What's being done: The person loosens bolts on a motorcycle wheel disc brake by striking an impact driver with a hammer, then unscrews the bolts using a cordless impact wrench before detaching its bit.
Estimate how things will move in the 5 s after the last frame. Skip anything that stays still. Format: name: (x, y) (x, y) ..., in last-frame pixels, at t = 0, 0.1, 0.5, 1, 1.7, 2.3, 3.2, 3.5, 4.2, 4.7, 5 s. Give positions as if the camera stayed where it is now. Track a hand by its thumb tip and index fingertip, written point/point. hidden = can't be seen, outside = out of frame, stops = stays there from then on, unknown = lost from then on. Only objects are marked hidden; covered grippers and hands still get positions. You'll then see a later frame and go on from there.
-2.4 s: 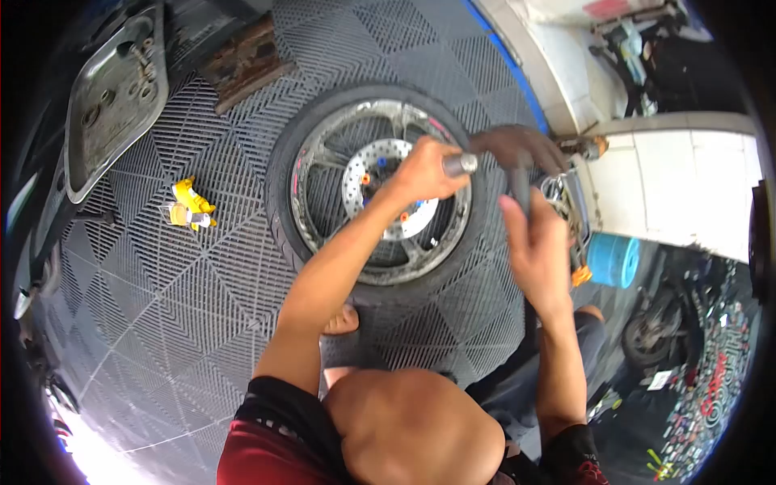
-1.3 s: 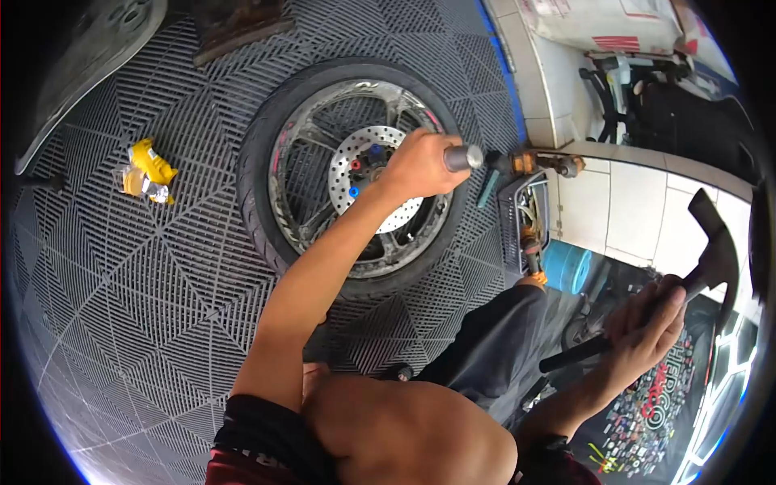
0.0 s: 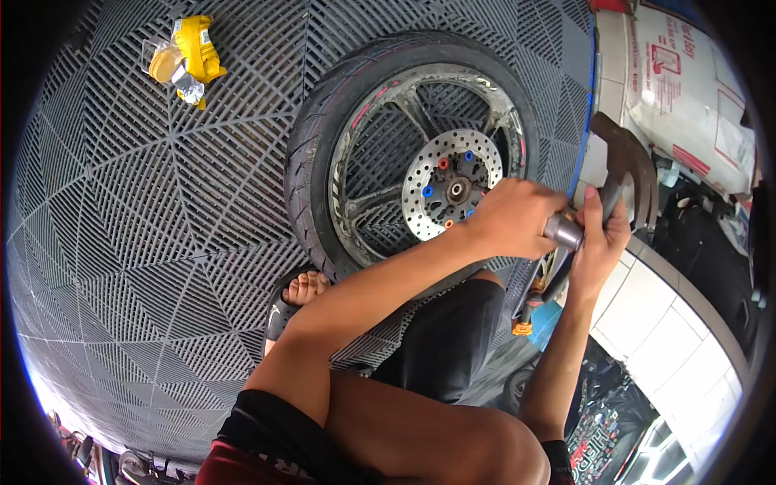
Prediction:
steel manual impact driver: (558, 229) (562, 239) (570, 233) (564, 240) (562, 237) (566, 242) (564, 242) (568, 245) (560, 245) stops
claw hammer with black handle: (611, 192) (615, 208) (673, 350) (631, 344) (628, 363) (631, 335) (623, 263) (601, 233) (680, 373) (594, 321) (664, 399)
left hand: (548, 235)/(549, 217) (545, 246)/(546, 231) (554, 243)/(553, 231) (551, 243)/(547, 230) (550, 244)/(549, 230) (553, 246)/(553, 228) (554, 238)/(552, 227) (541, 258)/(535, 246) (544, 250)/(546, 235) stops
right hand: (594, 187)/(590, 207) (595, 196)/(588, 217) (671, 356)/(652, 340) (614, 328)/(600, 330) (599, 353)/(606, 350) (622, 337)/(603, 339) (603, 254)/(591, 275) (582, 239)/(570, 252) (657, 361)/(638, 354) (585, 332)/(572, 337) (612, 359)/(611, 347)

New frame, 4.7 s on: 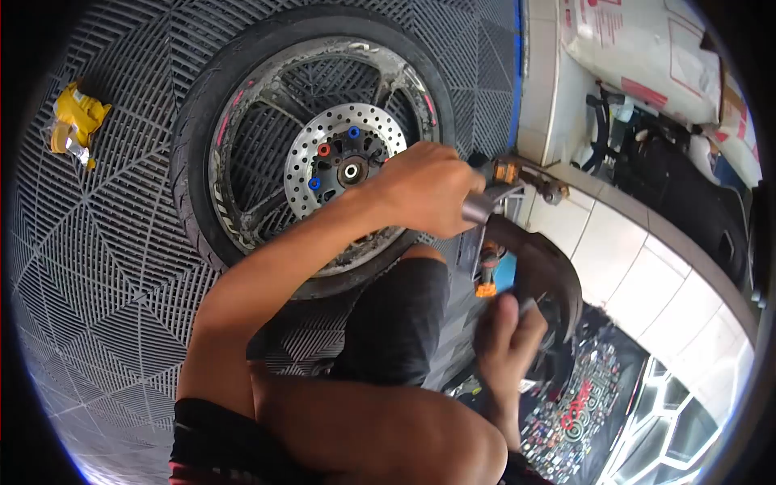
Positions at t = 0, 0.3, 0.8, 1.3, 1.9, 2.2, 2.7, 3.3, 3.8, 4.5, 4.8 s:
steel manual impact driver: (475, 207) (475, 207) (489, 196) (477, 212) (436, 289) (413, 279) (406, 278) (430, 269) (441, 257) (449, 257) (433, 257)
claw hammer with black handle: (535, 296) (630, 399) (569, 324) (578, 234) (494, 300) (458, 282) (457, 283) (465, 239) (477, 230) (528, 370) (506, 352)
left hand: (461, 216)/(455, 201) (463, 214)/(456, 200) (472, 193)/(464, 183) (466, 200)/(454, 194) (429, 273)/(430, 255) (395, 266)/(402, 247) (400, 264)/(395, 249) (426, 272)/(425, 237) (404, 272)/(412, 251) (423, 249)/(423, 241) (423, 239)/(407, 235)
right hand: (522, 312)/(511, 316) (551, 354)/(554, 332) (561, 343)/(534, 328) (548, 224)/(534, 207) (467, 318)/(462, 284) (440, 301)/(428, 276) (434, 302)/(426, 278) (438, 300)/(438, 244) (438, 285)/(465, 235) (535, 402)/(519, 363) (490, 378)/(502, 346)

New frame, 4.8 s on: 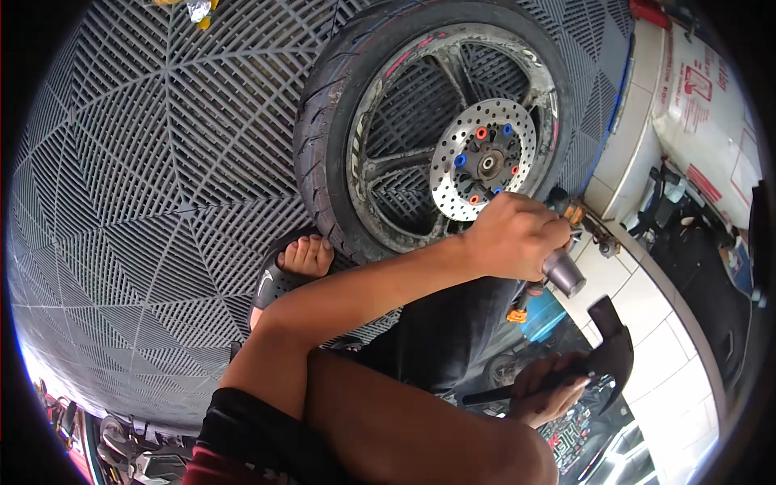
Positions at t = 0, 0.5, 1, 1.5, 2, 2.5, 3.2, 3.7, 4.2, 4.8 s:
steel manual impact driver: (559, 269) (560, 277) (561, 272) (560, 269) (564, 263) (561, 268) (555, 275) (557, 269) (556, 265) (539, 249)
claw hammer with black handle: (587, 369) (626, 438) (584, 375) (596, 368) (628, 432) (616, 308) (622, 351) (634, 440) (577, 351) (599, 314)
left hand: (551, 250)/(546, 242) (545, 259)/(547, 249) (548, 255)/(549, 249) (546, 252)/(550, 247) (545, 250)/(551, 243) (546, 257)/(546, 242) (528, 263)/(543, 254) (534, 267)/(546, 252) (537, 272)/(544, 249) (518, 246)/(524, 230)
right hand: (574, 388)/(578, 364) (621, 421)/(608, 406) (590, 387)/(580, 373) (569, 376)/(580, 372) (628, 432)/(603, 411) (604, 303)/(578, 318) (605, 356)/(593, 348) (598, 426)/(591, 400) (575, 418)/(583, 406) (582, 310)/(578, 279)

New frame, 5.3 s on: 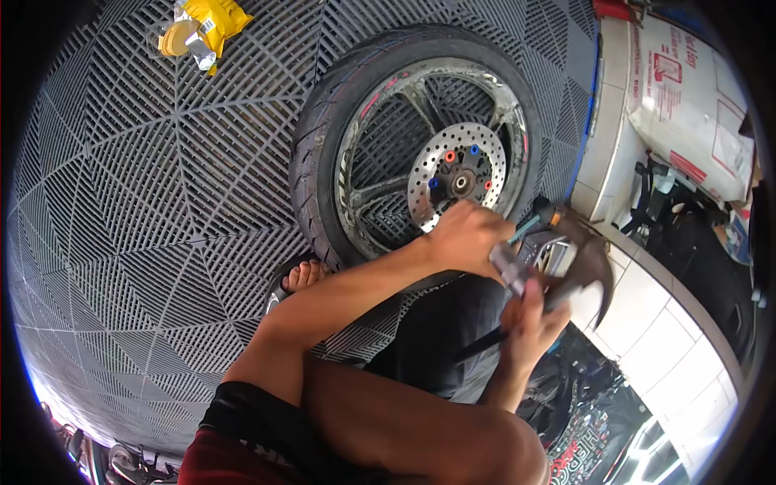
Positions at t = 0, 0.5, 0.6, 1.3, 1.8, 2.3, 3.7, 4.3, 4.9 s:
steel manual impact driver: (507, 264) (510, 269) (524, 247) (507, 277) (509, 273) (514, 257) (506, 311) (521, 261) (530, 239)
claw hammer with black handle: (565, 289) (561, 307) (584, 275) (557, 322) (560, 315) (589, 280) (609, 303) (574, 305) (585, 266)
left hand: (501, 255)/(494, 239) (499, 264)/(497, 245) (503, 258)/(498, 235) (497, 266)/(498, 254) (496, 263)/(495, 251) (497, 255)/(499, 241) (499, 298)/(491, 285) (496, 253)/(494, 227) (511, 223)/(510, 208)
right hand: (536, 279)/(533, 269) (534, 291)/(543, 277) (557, 257)/(554, 251) (528, 292)/(541, 287) (532, 289)/(538, 287) (548, 270)/(548, 268) (610, 298)/(589, 274) (560, 303)/(555, 278) (551, 256)/(552, 243)

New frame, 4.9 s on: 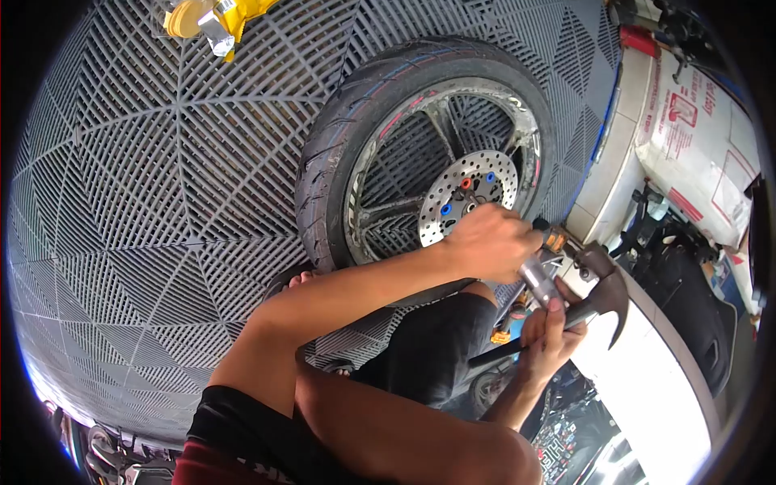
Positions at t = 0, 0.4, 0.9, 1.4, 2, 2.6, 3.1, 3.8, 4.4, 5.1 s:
steel manual impact driver: (536, 278) (553, 268) (556, 282) (553, 271) (556, 269) (552, 277) (560, 260) (564, 281) (561, 280) (563, 269)
claw hammer with black handle: (583, 310) (596, 294) (584, 296) (646, 425) (570, 352) (639, 427) (607, 304) (590, 282) (609, 331) (625, 419)
left hand: (519, 259)/(521, 245) (536, 270)/(543, 242) (535, 282)/(549, 270) (535, 265)/(540, 255) (535, 267)/(539, 261) (538, 264)/(540, 259) (566, 248)/(542, 239) (540, 277)/(537, 265) (537, 266)/(541, 257) (547, 261)/(545, 251)
right hand: (554, 299)/(556, 282) (551, 289)/(567, 259) (552, 293)/(568, 266) (635, 424)/(621, 404) (534, 357)/(525, 361) (638, 426)/(615, 413) (595, 294)/(569, 304) (587, 300)/(559, 297) (615, 348)/(585, 333) (618, 428)/(599, 402)

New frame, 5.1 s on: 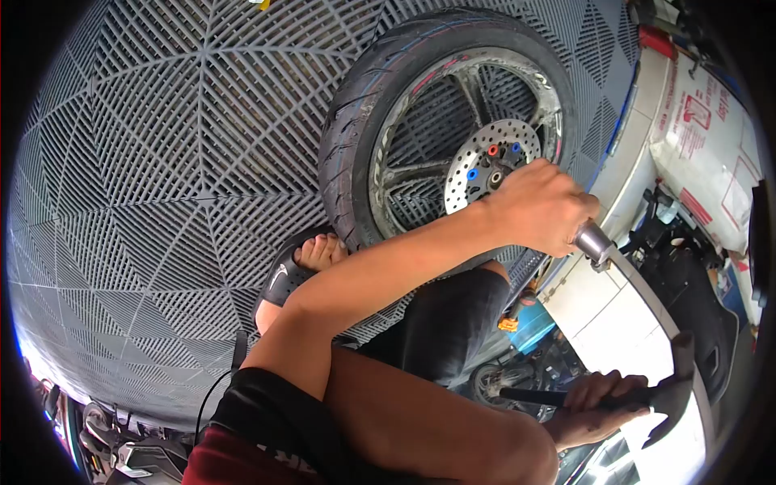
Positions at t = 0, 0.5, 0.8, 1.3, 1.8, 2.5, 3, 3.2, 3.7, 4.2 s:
claw hammer with black handle: (649, 398) (612, 323) (650, 390) (615, 324) (648, 384) (667, 405) (608, 321) (659, 419) (619, 324) (610, 309)
left hand: (574, 230)/(572, 219) (567, 231)/(569, 220) (570, 226)/(571, 217) (570, 225)/(570, 216) (576, 220)/(576, 215) (571, 229)/(573, 221) (569, 229)/(574, 222) (565, 232)/(570, 224) (565, 230)/(568, 223) (566, 248)/(567, 231)
right hand: (642, 407)/(622, 380) (615, 343)/(591, 339) (649, 385)/(625, 363) (623, 349)/(595, 345) (639, 382)/(617, 372) (658, 399)/(642, 379) (613, 371)/(606, 378) (636, 383)/(619, 379) (613, 370)/(608, 376) (616, 321)/(583, 321)

